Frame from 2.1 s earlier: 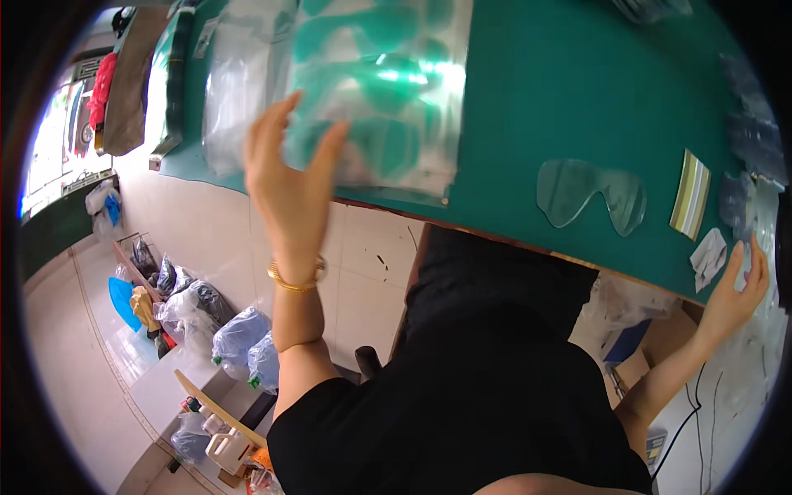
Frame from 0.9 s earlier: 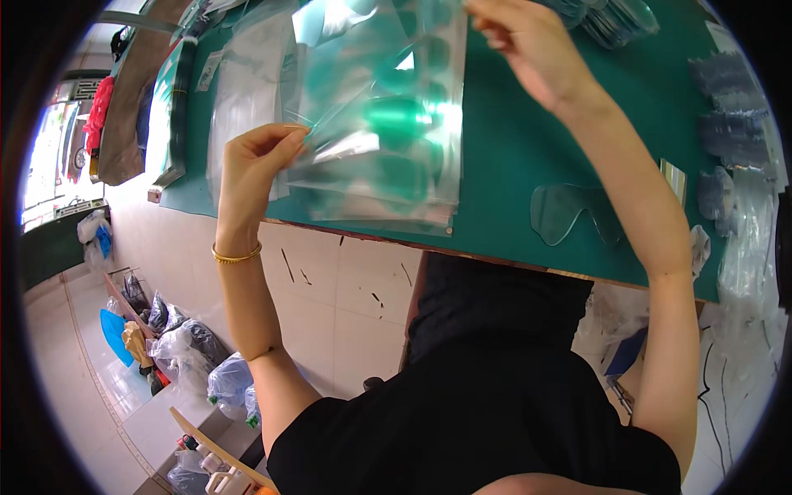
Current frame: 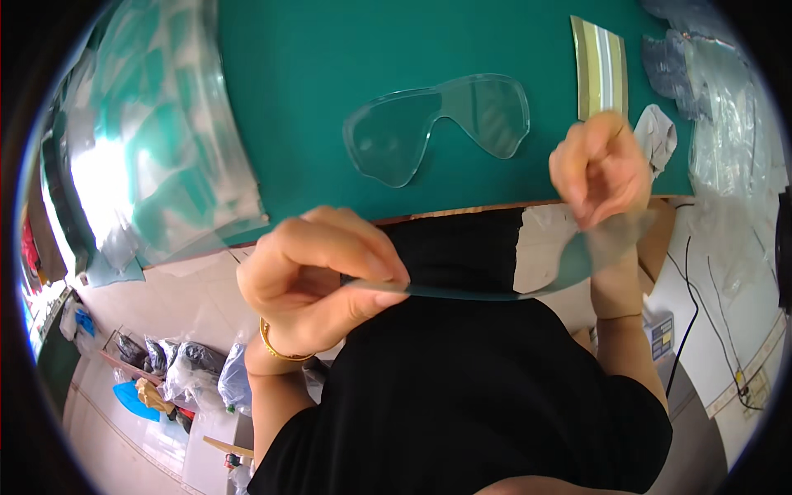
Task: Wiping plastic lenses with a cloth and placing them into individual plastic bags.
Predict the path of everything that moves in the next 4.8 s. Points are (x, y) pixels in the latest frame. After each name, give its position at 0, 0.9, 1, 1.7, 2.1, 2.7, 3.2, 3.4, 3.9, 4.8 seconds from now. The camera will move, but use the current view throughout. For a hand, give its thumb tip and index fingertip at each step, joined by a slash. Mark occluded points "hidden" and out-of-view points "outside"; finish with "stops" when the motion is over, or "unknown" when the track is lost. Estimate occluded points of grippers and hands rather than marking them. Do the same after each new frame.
gold striped squeegee card: (600, 68) (600, 68) (600, 68) (600, 68) (600, 68) (597, 76) (494, 82) (549, 86) (505, 76) (463, 51)
tinted lens-shaped film: (520, 287) (444, 118) (443, 118) (438, 117) (437, 122) (439, 116) (416, 111) (431, 105) (410, 111) (401, 126)
left hand: (409, 297)/(370, 270) (362, 152)/(326, 115) (360, 151)/(324, 115) (351, 152)/(313, 119) unknown
right hand: (569, 215)/(589, 150) (529, 97)/(536, 117) (526, 97)/(533, 117) unknown

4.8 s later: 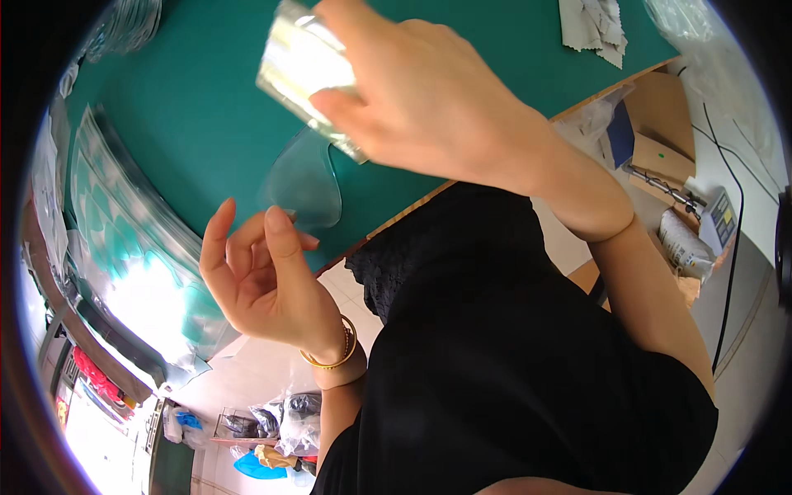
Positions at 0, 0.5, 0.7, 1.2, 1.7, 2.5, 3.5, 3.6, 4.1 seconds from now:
gold striped squeegee card: (312, 74) (273, 129) (275, 115) (250, 186) outside stops
white wiping cloth: (594, 27) (594, 27) (594, 27) (594, 27) (594, 27) (594, 27) (275, 180) (279, 164) (287, 191)
clear goggle lens: (307, 171) (307, 171) (307, 171) (307, 171) (342, 125) hidden hidden hidden hidden
clear goggle lens: hidden hidden hidden hidden hidden outside (316, 165) stops
tinted lens-shaped film: (304, 176) (307, 195) (307, 195) (307, 195) (342, 125) hidden hidden hidden hidden
left hand: (274, 211)/(227, 206) (299, 240)/(244, 205) (301, 241)/(242, 202) (287, 264)/(231, 232) (314, 176)/(287, 147) unknown
right hand: (344, 99)/(362, 56) (308, 142)/(313, 95) (294, 112)/(299, 67) (289, 212)/(286, 163) outside outside (317, 177)/(285, 183) (317, 160)/(283, 163) (315, 178)/(293, 182)

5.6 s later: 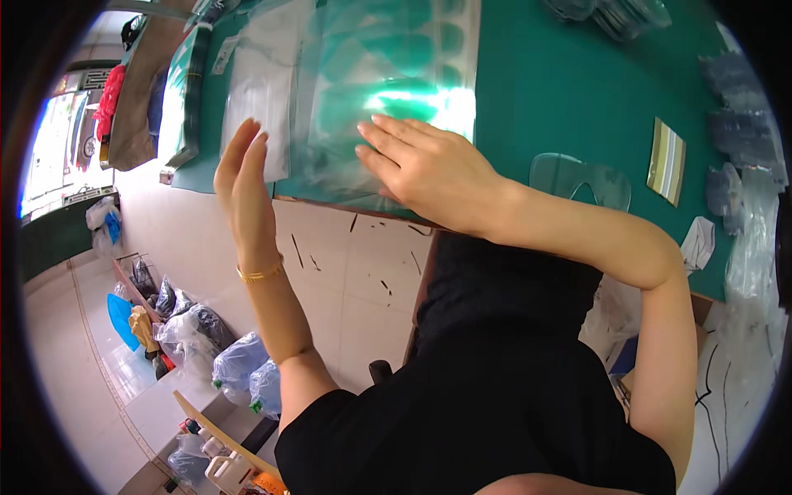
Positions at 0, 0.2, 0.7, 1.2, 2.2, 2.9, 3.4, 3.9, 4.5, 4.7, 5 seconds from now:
tinted lens-shaped film: hidden hidden hidden hidden (538, 188) (606, 254) (576, 261) (590, 211) (581, 183) stops
clear plastic sheet: (371, 111) (358, 97) (390, 128) (391, 102) (399, 82) stops
left hand: (258, 137)/(256, 121) (294, 84)/(302, 81) (331, 54)/(338, 50) (343, 48)/(350, 42) (542, 207)/(534, 183) (550, 254)/(564, 242) (532, 284)/(547, 257) (530, 211)/(537, 201) (530, 174)/(516, 143) (530, 172)/(515, 141) (530, 169)/(512, 137)
right hand: (387, 187)/(373, 148) (380, 183)/(373, 151) (346, 49)/(354, 40) (372, 42)/(372, 20) (641, 246)/(674, 168) (640, 256)/(647, 247) (614, 254)/(621, 253) (634, 234)/(634, 235) (626, 215)/(621, 225) stops

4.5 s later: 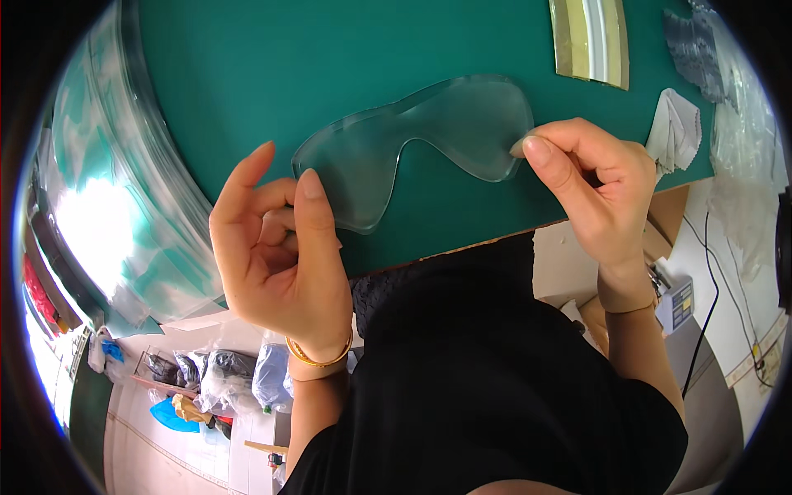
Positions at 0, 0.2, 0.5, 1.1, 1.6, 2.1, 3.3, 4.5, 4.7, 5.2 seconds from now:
gold striped squeegee card: (589, 40) (589, 40) (589, 40) (589, 40) (589, 40) (578, 47) (472, 71) (375, 83) (405, 80) (348, 115)
tinted lens-shaped film: (412, 134) (415, 132) (413, 131) (412, 132) (411, 131) (407, 124) (371, 139) (358, 174) (346, 170) (346, 170)
left hand: (314, 177)/(265, 150) (311, 175)/(261, 148) (307, 174)/(252, 149) (304, 172)/(248, 148) (308, 171)/(253, 148) (309, 165)/(260, 139) (323, 155)/(277, 126) (328, 164)/(255, 127) (318, 187)/(256, 136) (319, 214)/(261, 144)
right hand: (531, 144)/(528, 155) (529, 147)/(527, 153) (530, 148)/(526, 152) (523, 152)/(523, 155) (525, 150)/(523, 155) (602, 30)/(657, 26) (484, 109)/(528, 71) (413, 122)/(459, 74) (421, 110)/(461, 64) (386, 136)/(429, 86)

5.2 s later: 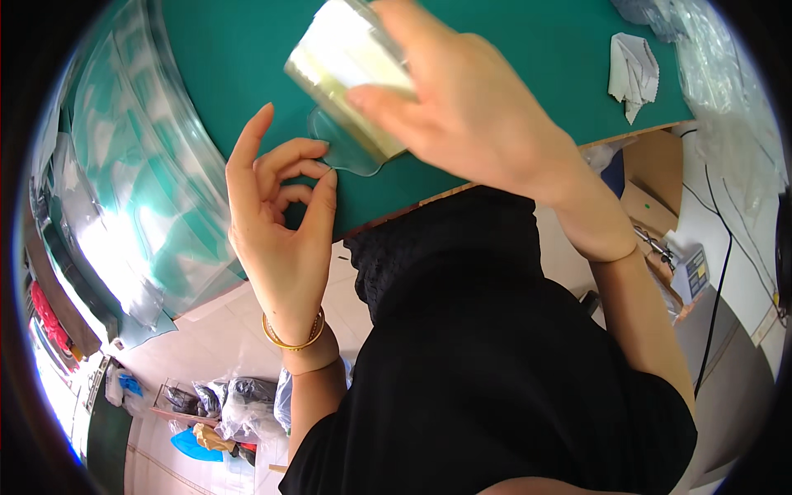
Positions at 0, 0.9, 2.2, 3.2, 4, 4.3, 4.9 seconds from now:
gold striped squeegee card: (348, 79) outside stops
white wiping cloth: (632, 73) (632, 73) (626, 71) (431, 74) (644, 78) stops
clear goggle lens: (343, 146) (408, 86) hidden hidden hidden hidden hidden
clear goggle lens: hidden outside (380, 90) (371, 101) (387, 94) stops
tinted lens-shaped film: (343, 146) (408, 86) hidden hidden hidden hidden hidden
clear plastic sheet: (142, 167) (142, 167) (142, 167) (142, 167) (142, 167) (161, 152) (141, 217)
left hand: (327, 173)/(276, 109) (370, 107)/(363, 69) (348, 183)/(296, 125) (360, 185)/(307, 126) (117, 201)/(101, 201) (101, 152)/(99, 151) (62, 198)/(62, 180)
right hand: (379, 90)/(408, 48) (675, 19)/(666, 5) (630, 64)/(626, 33) (444, 68)/(442, 58) (655, 27)/(651, 6) (158, 5)/outside (46, 202)/(48, 181)

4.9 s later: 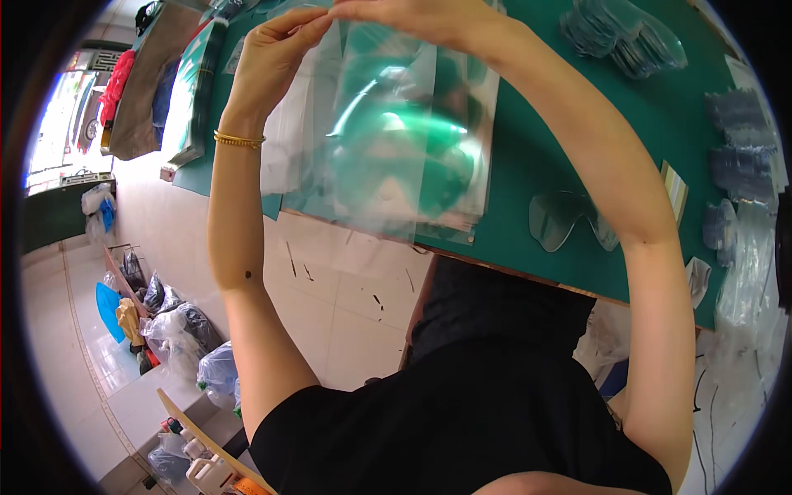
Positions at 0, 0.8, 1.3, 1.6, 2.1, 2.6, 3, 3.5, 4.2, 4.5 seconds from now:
gold striped squeegee card: (676, 192) (676, 192) (676, 192) (676, 192) (676, 192) (676, 192) (676, 192) (676, 192) (662, 218) (650, 220)
tinted lens-shaped film: hidden hidden (641, 268) (611, 294) (579, 216) (576, 217) (580, 215) (581, 215) (572, 216) (566, 211)
clear plastic sheet: (371, 124) (292, 86) (322, 91) (322, 91) hidden hidden hidden hidden hidden hidden
left hand: (317, 25)/(328, 15) (258, 7)/outside (555, 265)/(547, 239) (556, 293)/(559, 281) (529, 215)/(524, 186) (528, 212)/(518, 178) (529, 208)/(515, 173) stops
right hand: (344, 8)/(350, 1) outside (638, 299)/(666, 223) (643, 295)/(649, 274) (622, 243)/(617, 249) unknown

